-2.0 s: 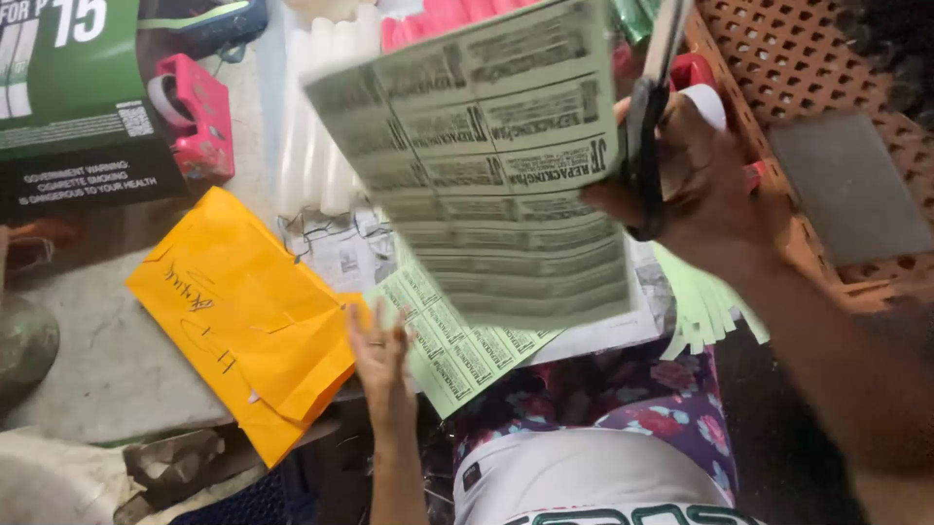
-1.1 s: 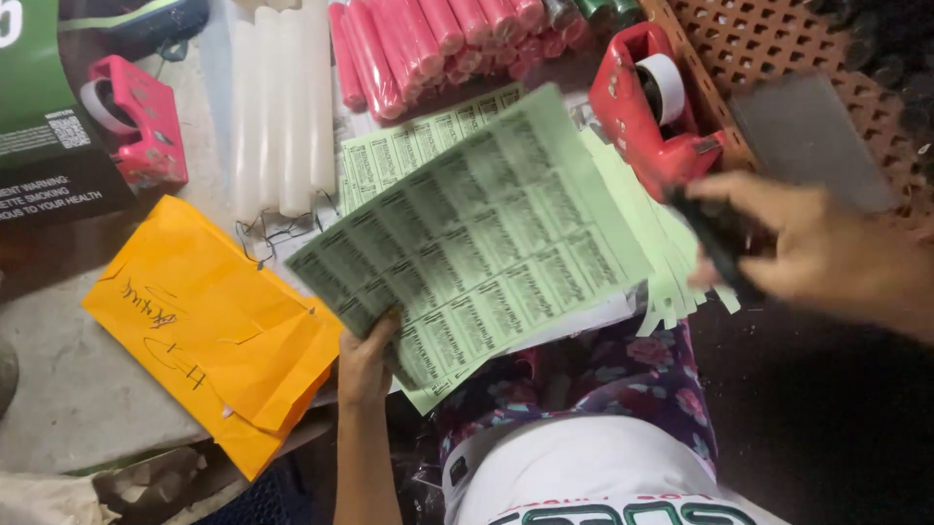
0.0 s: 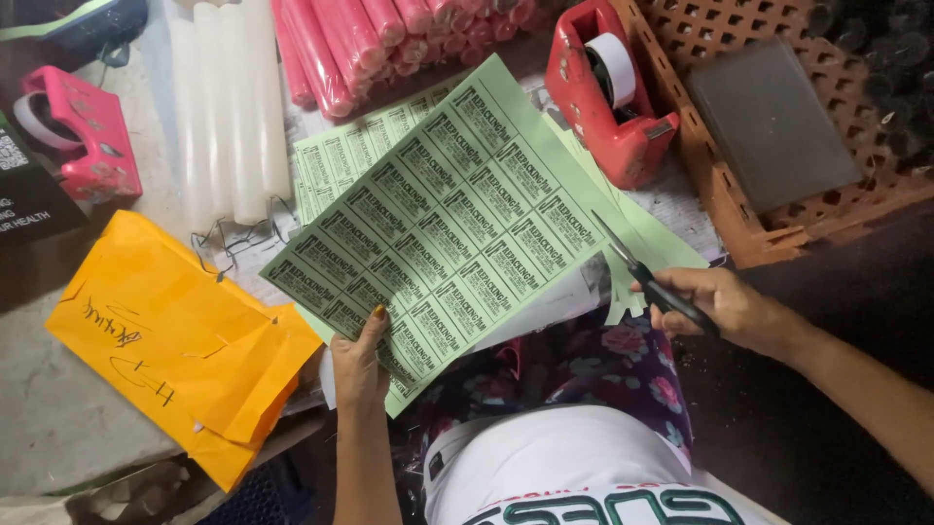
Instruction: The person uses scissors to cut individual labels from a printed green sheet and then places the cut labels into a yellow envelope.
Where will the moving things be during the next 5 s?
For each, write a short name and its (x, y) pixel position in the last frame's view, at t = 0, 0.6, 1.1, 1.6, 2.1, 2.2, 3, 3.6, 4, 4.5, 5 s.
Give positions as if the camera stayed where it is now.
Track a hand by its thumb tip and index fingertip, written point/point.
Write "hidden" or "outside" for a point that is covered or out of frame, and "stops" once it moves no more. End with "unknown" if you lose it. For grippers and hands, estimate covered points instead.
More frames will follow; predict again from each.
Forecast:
black-handled scissors: (649, 280) (650, 276) (644, 282) (653, 283) (661, 270) (661, 270) (633, 228) (626, 194) (625, 195) (643, 221) (563, 290)
green printed label sheet: (438, 226) (446, 228) (448, 238) (471, 246) (495, 259) (495, 258) (501, 264) (514, 265) (448, 259) (410, 166) (398, 160)
left hand: (381, 315)/(344, 334) (390, 314)/(346, 336) (390, 319)/(345, 340) (406, 325)/(363, 335) (424, 328)/(431, 337) (426, 328)/(432, 337) (434, 326)/(434, 324) (444, 316)/(443, 323) (388, 310)/(389, 325) (350, 198)/(340, 212) (351, 355)/(354, 377)
right hand: (665, 321)/(629, 289) (668, 318)/(633, 288) (652, 329)/(639, 310) (655, 320)/(636, 295) (657, 300)/(644, 295) (659, 304)/(651, 298) (625, 255)/(627, 254) (611, 216)/(614, 217) (627, 231)/(615, 210) (645, 261)/(630, 235) (578, 337)/(565, 288)

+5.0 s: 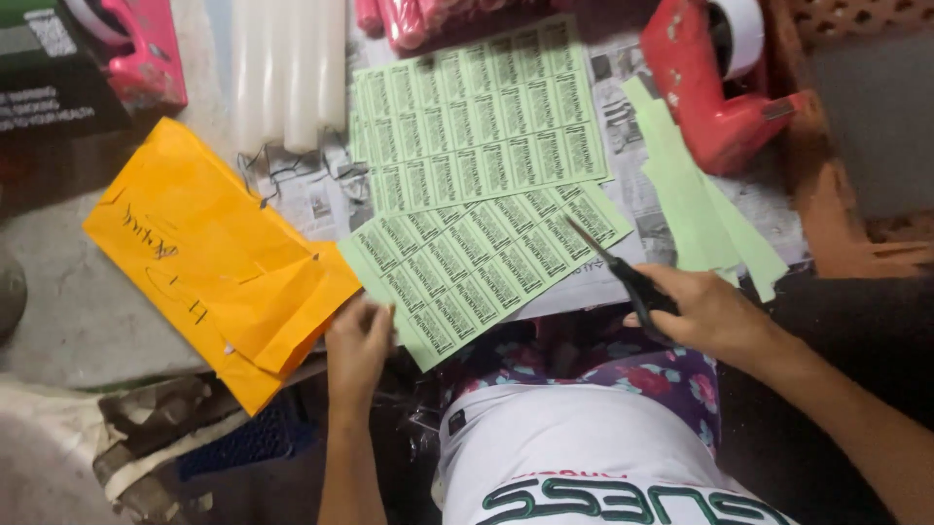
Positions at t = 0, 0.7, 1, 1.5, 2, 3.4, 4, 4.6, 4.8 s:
black-handled scissors: (622, 274) (560, 261) (564, 259) (672, 259) (727, 341) (729, 279) (716, 280) (721, 282) (740, 278)
green printed label sheet: (482, 265) (479, 267) (470, 260) (278, 312) (439, 227) (498, 199) (503, 210) (520, 217) (532, 231)
left hand: (392, 306)/(393, 329) (381, 284)/(398, 288) (394, 304)/(401, 299) (210, 394)/(216, 400) (379, 292)/(341, 303) (419, 282)/(379, 286) (422, 285)/(402, 272) (434, 289)/(432, 283) (438, 297)/(434, 274)
right hand: (631, 325)/(623, 272) (592, 299)/(585, 267) (601, 292)/(593, 268) (688, 312)/(675, 264) (736, 384)/(711, 345) (753, 317)/(704, 290) (722, 330)/(697, 293) (718, 325)/(712, 316) (743, 310)/(723, 316)

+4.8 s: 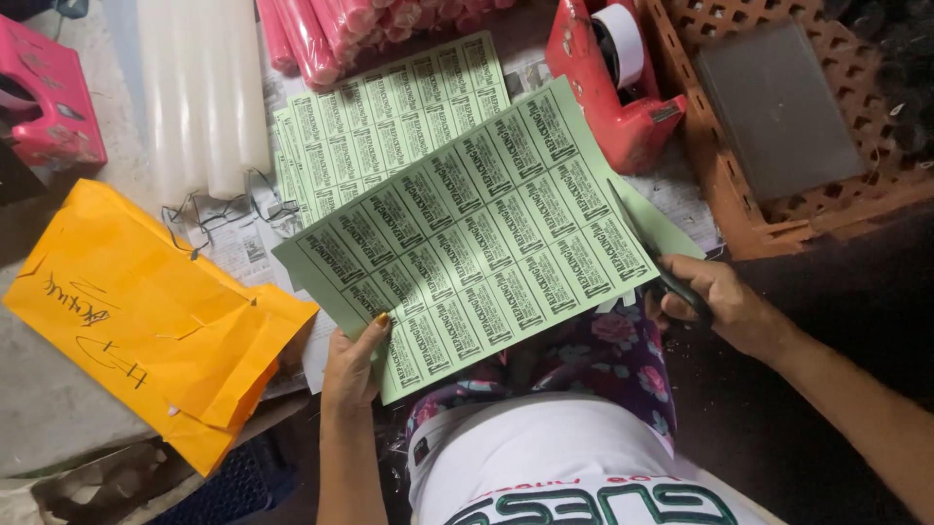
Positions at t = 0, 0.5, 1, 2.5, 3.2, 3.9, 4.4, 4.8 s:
black-handled scissors: (661, 268) (655, 266) (657, 256) (619, 188) (544, 187) (374, 98) (531, 42) (598, 236)
green printed label sheet: (471, 245) (474, 250) (484, 252) (496, 265) (357, 187) (349, 184) (412, 259) (404, 265)
left hand: (384, 323)/(380, 300) (385, 325)/(380, 302) (403, 328)/(403, 330) (404, 319)/(401, 307) (328, 308)/(314, 285) (298, 282)/(178, 253) (329, 283)/(336, 273) (351, 334)/(339, 335)
right hand: (665, 299)/(654, 306) (659, 300)/(642, 296) (656, 290)/(650, 288) (597, 201)/(600, 208) (523, 218)/(523, 195) (421, 160)/(352, 90) (499, 118)/outside (594, 294)/(585, 241)

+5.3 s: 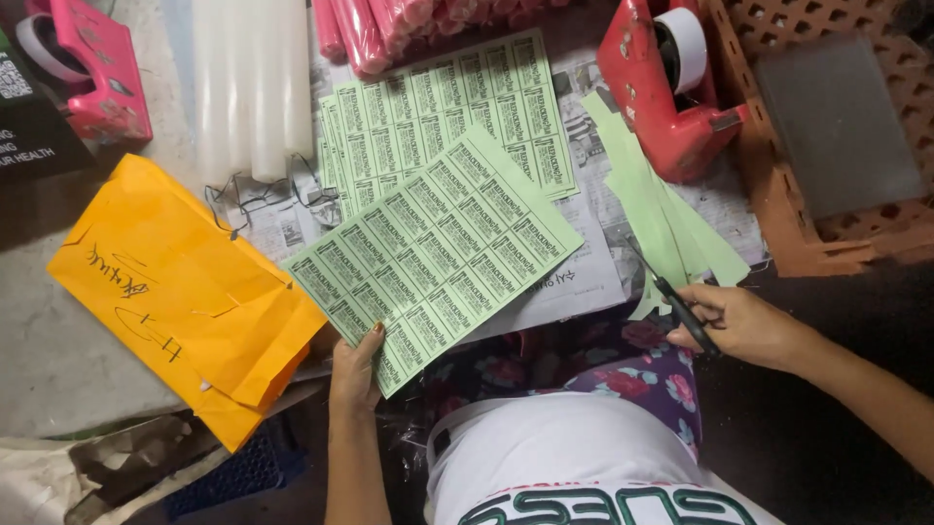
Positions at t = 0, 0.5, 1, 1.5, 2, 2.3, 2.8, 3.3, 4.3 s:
black-handled scissors: (670, 296) (672, 295) (686, 317) (710, 328) (699, 301) (689, 287) (689, 285) (696, 293) (707, 276)
green printed label sheet: (433, 260) (441, 253) (444, 222) (463, 201) (474, 204) (476, 203) (486, 210) (507, 226) (530, 242)
left hand: (385, 326)/(378, 315) (388, 326)/(383, 314) (384, 320)/(375, 311) (394, 301)/(347, 314) (405, 301)/(358, 311) (411, 301)/(364, 306) (416, 300)/(412, 298) (426, 307)/(426, 309) (440, 318)/(428, 306)
right hand: (671, 339)/(666, 318) (675, 341)/(662, 316) (698, 365)/(666, 323) (722, 379)/(699, 323) (716, 345)/(679, 302) (717, 312)/(672, 289) (705, 332)/(676, 291) (703, 328)/(680, 311) (714, 312)/(690, 309)

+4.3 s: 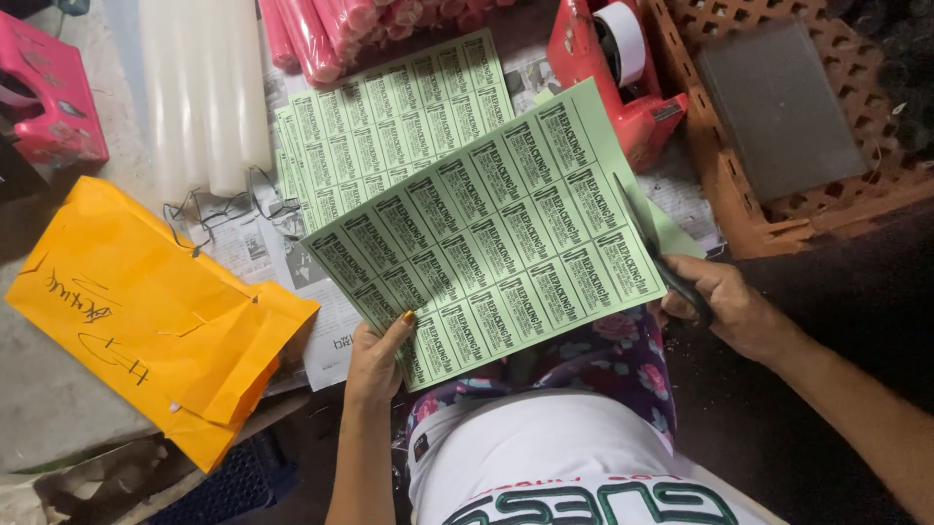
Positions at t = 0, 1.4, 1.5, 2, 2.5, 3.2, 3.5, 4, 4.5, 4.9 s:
black-handled scissors: (661, 264) (646, 234) (644, 233) (632, 205) (628, 187) (630, 179) (638, 206) (596, 265) (634, 182) (627, 155)
green printed label sheet: (492, 241) (500, 255) (497, 253) (497, 252) (504, 257) (428, 227) (408, 161) (411, 141) stops
left hand: (410, 323)/(398, 311) (418, 323)/(417, 328) (419, 320)/(419, 311) (414, 319)/(414, 307) (421, 320)/(421, 311) (367, 287)/(361, 293) (345, 210)/(335, 215) (304, 204)/(281, 188) (461, 342)/(461, 329) (317, 376)/(314, 360)
right hand: (667, 298)/(649, 297) (651, 263)/(639, 264) (631, 256)/(618, 246) (622, 234)/(616, 231) (610, 196)/(608, 206) (626, 223)/(617, 190) (635, 247)/(623, 218) (595, 313)/(598, 266) (658, 223)/(644, 173) (629, 199)/(632, 159)

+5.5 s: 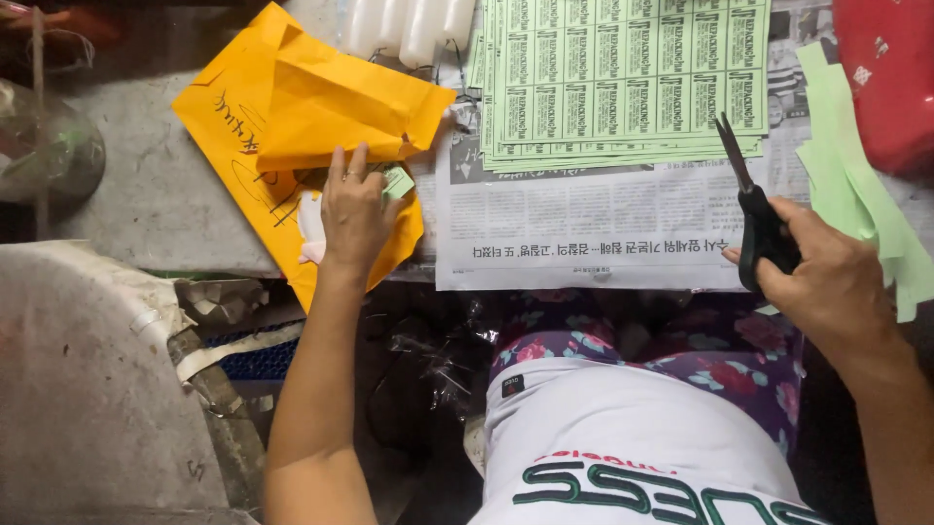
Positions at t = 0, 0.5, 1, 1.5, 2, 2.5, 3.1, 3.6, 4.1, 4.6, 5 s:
black-handled scissors: (754, 209) (748, 211) (747, 220) (744, 224) (740, 226) (746, 231) (731, 230) (725, 230) stops
left hand: (401, 200)/(381, 194) (394, 200)/(378, 191) (391, 198)/(379, 190) (378, 184)/(378, 190) (361, 181)/(362, 182) (373, 179)/(367, 185) (382, 185)/(368, 184) (372, 179)/(372, 154) (423, 164)/(386, 168) (383, 174)/(374, 186) (363, 168)/(380, 149)
right hand: (736, 254)/(768, 198) (729, 260)/(758, 204) (732, 268)/(761, 212) (729, 271)/(754, 214) (724, 273)/(749, 218) (729, 277)/(756, 223) (718, 280)/(740, 222) (710, 278)/(730, 226) (710, 282)/(727, 224) (713, 287)/(737, 233) (709, 283)/(732, 226)

